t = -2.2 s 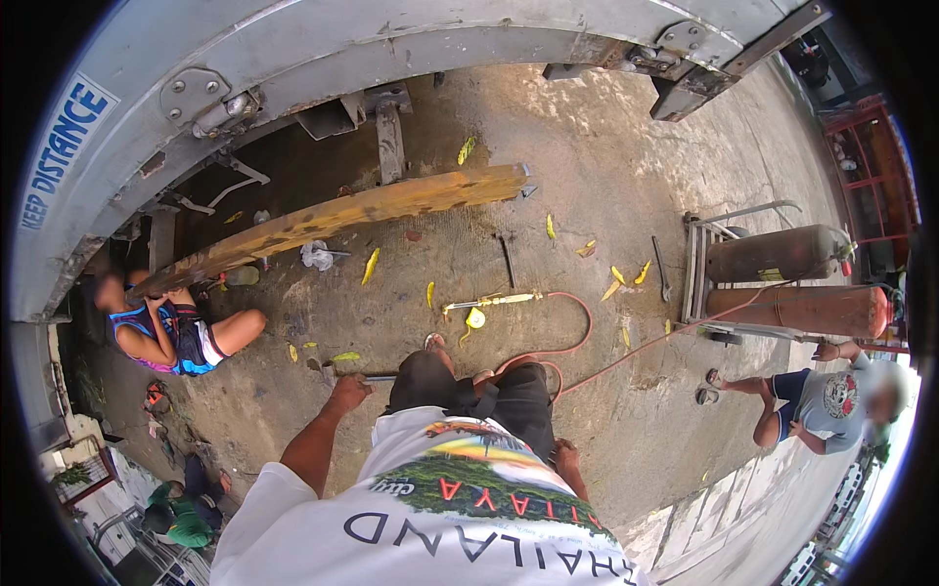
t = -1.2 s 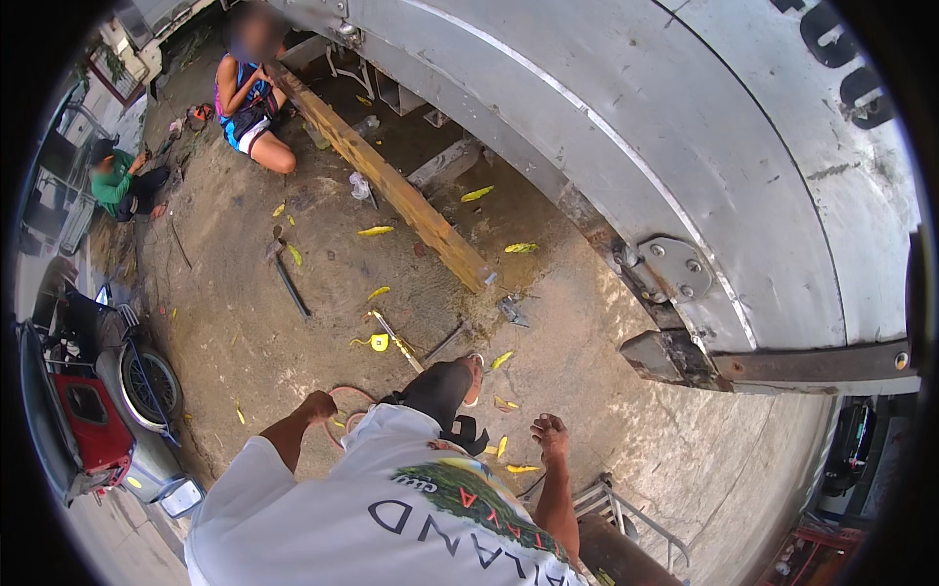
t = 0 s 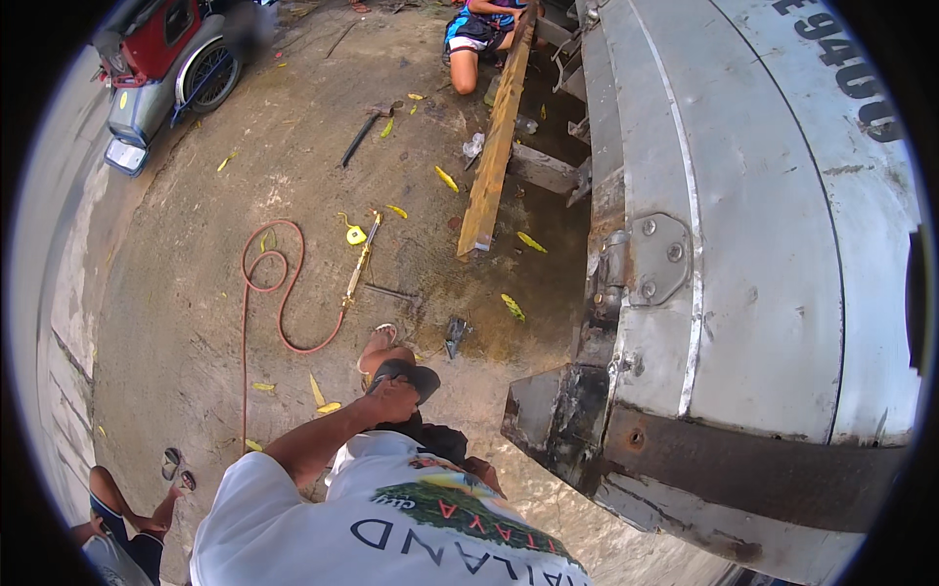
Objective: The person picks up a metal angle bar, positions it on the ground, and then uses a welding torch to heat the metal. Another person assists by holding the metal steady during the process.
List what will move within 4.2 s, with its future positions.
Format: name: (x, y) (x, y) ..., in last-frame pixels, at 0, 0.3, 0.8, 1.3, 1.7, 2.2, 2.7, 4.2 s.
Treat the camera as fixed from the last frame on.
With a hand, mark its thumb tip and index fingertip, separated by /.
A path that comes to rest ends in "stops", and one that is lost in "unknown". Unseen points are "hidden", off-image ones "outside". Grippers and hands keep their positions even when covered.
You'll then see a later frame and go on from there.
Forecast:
long rusty steel channel and angle bar: (500, 132) (500, 132) (500, 132) (500, 132) (500, 132) (500, 132) (500, 132) (433, 112)
left hand: (412, 415)/(405, 405) (371, 458)/(358, 457) (372, 451)/(348, 452) (414, 351)/(408, 351) (413, 326)/(408, 316) (399, 299)/(400, 284) (409, 293)/(412, 275) (467, 230)/(460, 220)
right hand: (458, 467)/(460, 465) (448, 466)/(451, 466) (416, 452)/(428, 457) (408, 398)/(416, 403) (439, 344)/(442, 350) (483, 228)/(479, 232) (486, 198)/(476, 198) (469, 204)/(455, 196)

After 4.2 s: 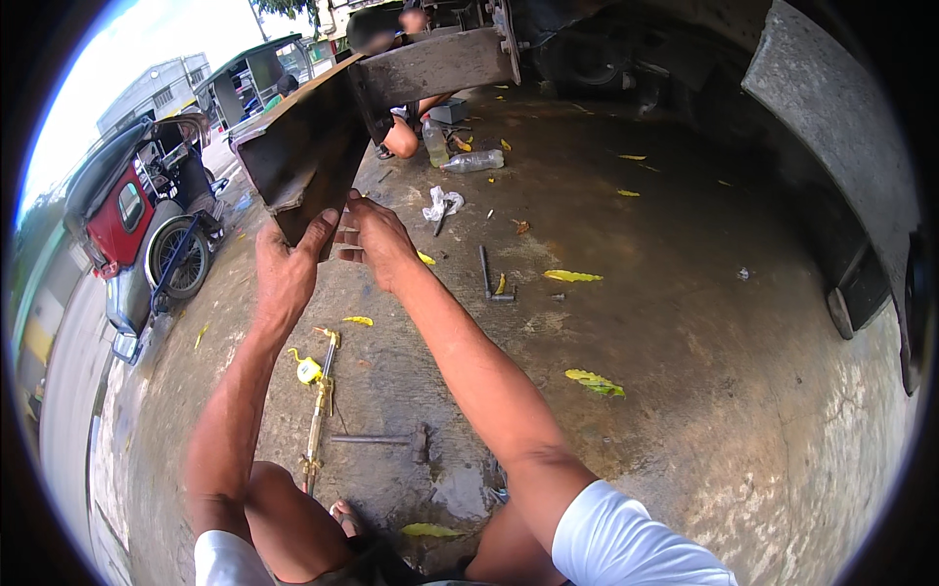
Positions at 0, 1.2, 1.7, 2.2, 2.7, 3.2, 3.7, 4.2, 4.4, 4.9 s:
long rusty steel channel and angle bar: (308, 146) (341, 148) (338, 152) (321, 150) (314, 168) (364, 185) (392, 179) (383, 160) (382, 163) (383, 150)
left hand: (334, 213)/(329, 212) (364, 255)/(310, 205) (367, 251)/(302, 206) (353, 253)/(293, 202) (353, 243)/(323, 210) (366, 242)/(312, 197) (375, 246)/(310, 195) (375, 250)/(316, 195) stops
right hand: (352, 192)/(338, 202) (357, 185)/(342, 189) (352, 186)/(339, 190) (360, 181)/(336, 188) (362, 196)/(341, 186) (399, 188)/(384, 191) (395, 188)/(379, 192) (390, 189)/(375, 193) (392, 186)/(376, 192) (385, 185)/(370, 198)

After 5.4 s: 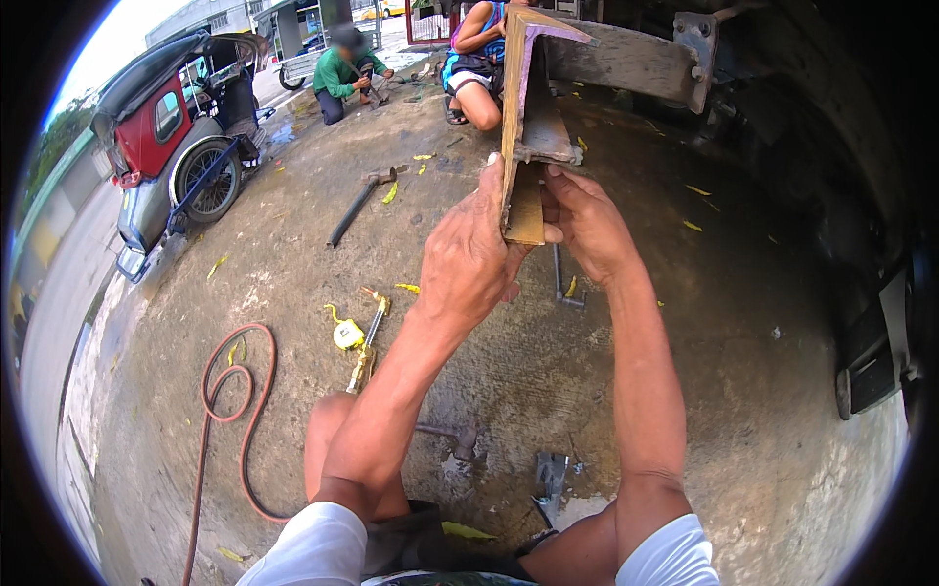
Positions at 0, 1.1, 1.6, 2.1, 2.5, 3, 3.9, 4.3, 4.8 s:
long rusty steel channel and angle bar: (530, 117) (524, 124) (511, 120) (528, 110) (527, 109) (495, 117) (481, 118) (479, 107) (487, 109)
left hand: (534, 239)/(489, 155) (530, 235)/(486, 159) (516, 231)/(483, 157) (529, 232)/(494, 162) (527, 232)/(490, 160) (519, 221)/(496, 158) (526, 214)/(513, 187) (514, 217)/(504, 179) (516, 220)/(496, 169)
right hand: (549, 165)/(520, 178) (541, 174)/(515, 180) (533, 172)/(509, 182) (542, 176)/(519, 185) (541, 178)/(516, 185) (531, 186)/(507, 197) (525, 185)/(505, 194) (524, 184)/(503, 195) (531, 190)/(508, 198)

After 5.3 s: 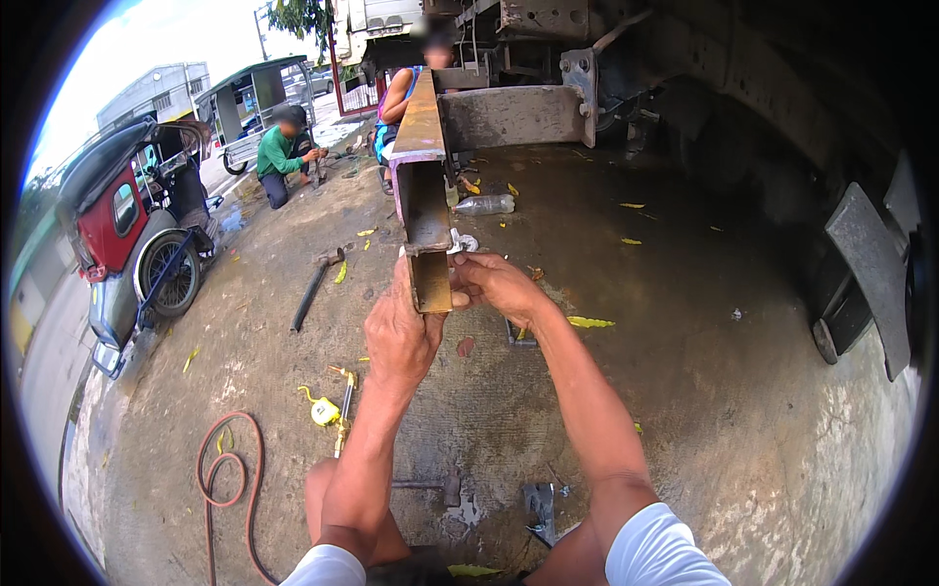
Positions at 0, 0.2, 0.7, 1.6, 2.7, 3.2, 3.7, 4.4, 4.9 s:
long rusty steel channel and angle bar: (423, 183) (424, 177) (427, 175) (432, 162) (421, 154) (416, 157) (430, 163) (415, 168) (376, 157)
left hand: (446, 298)/(405, 248) (445, 298)/(407, 248) (447, 299)/(409, 248) (454, 300)/(413, 248) (495, 295)/(433, 249) (498, 295)/(434, 248) (501, 310)/(426, 242) (420, 247)/(395, 204) (370, 216)/(370, 196)
right hand: (455, 255)/(437, 267) (456, 253)/(438, 265) (458, 254)/(439, 262) (468, 236)/(432, 254) (490, 251)/(454, 251) (488, 250)/(452, 247) (479, 256)/(450, 251) (424, 256)/(409, 235) (390, 232)/(371, 221)

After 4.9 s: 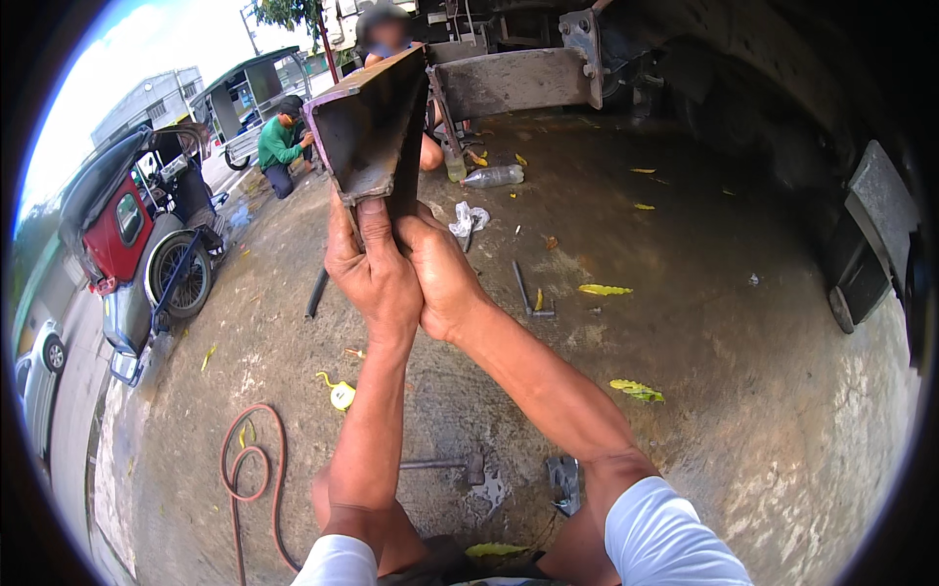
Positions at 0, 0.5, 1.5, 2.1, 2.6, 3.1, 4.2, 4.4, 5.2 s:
long rusty steel channel and angle bar: (374, 132) (404, 132) (405, 139) (399, 135) (391, 138) (385, 154) (429, 283) (437, 297) (444, 293)
brass gas cutting torch with red hose: (364, 387) (364, 387) (364, 387) (364, 387) (364, 387) (364, 387) (364, 387) (364, 387) (372, 407)
left hand: (372, 192)/(371, 172) (409, 209)/(380, 175) (426, 217)/(400, 182) (405, 212)/(391, 185) (381, 222)/(357, 189) (370, 236)/(361, 211) (439, 412)/(460, 404) (478, 424)/(487, 432) (368, 483)/(354, 478)
right hand: (396, 207)/(375, 198) (423, 214)/(401, 217) (439, 217)/(412, 221) (420, 218)/(401, 215) (395, 226)/(380, 219) (387, 249)/(380, 225) (478, 407)/(487, 369) (493, 419)/(501, 378) (522, 408)/(523, 371)

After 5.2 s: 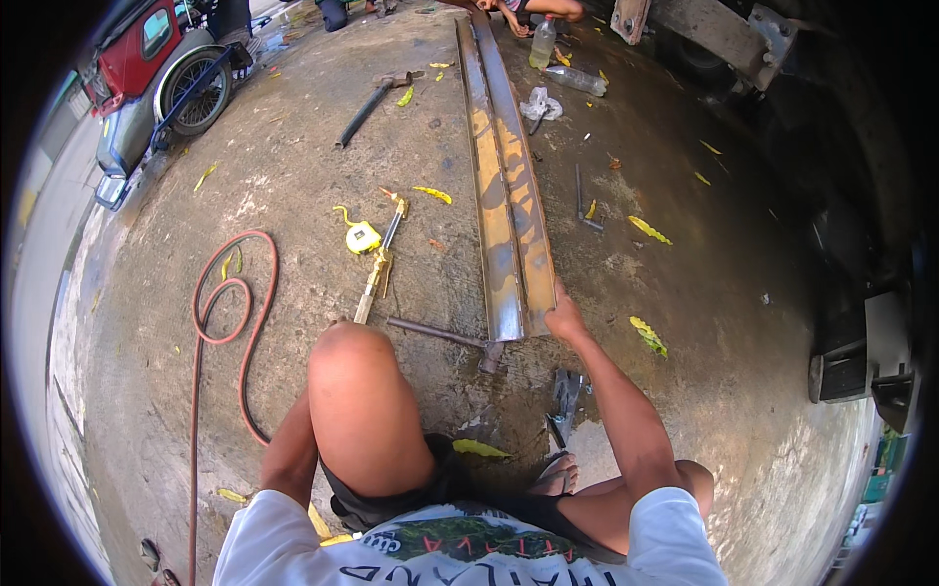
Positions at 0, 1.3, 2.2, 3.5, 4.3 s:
brass gas cutting torch with red hose: (381, 259) (275, 340) (287, 304) (279, 349) (316, 334)
left hand: (358, 341)/(342, 333) (313, 391)/(303, 396) (288, 327)/(273, 324) (289, 390)/(276, 397) (325, 345)/(325, 362)
right hand: (548, 312)/(561, 276) (411, 182)/(414, 166) (501, 171)/(502, 162) (611, 262)/(606, 264) (539, 263)/(540, 261)

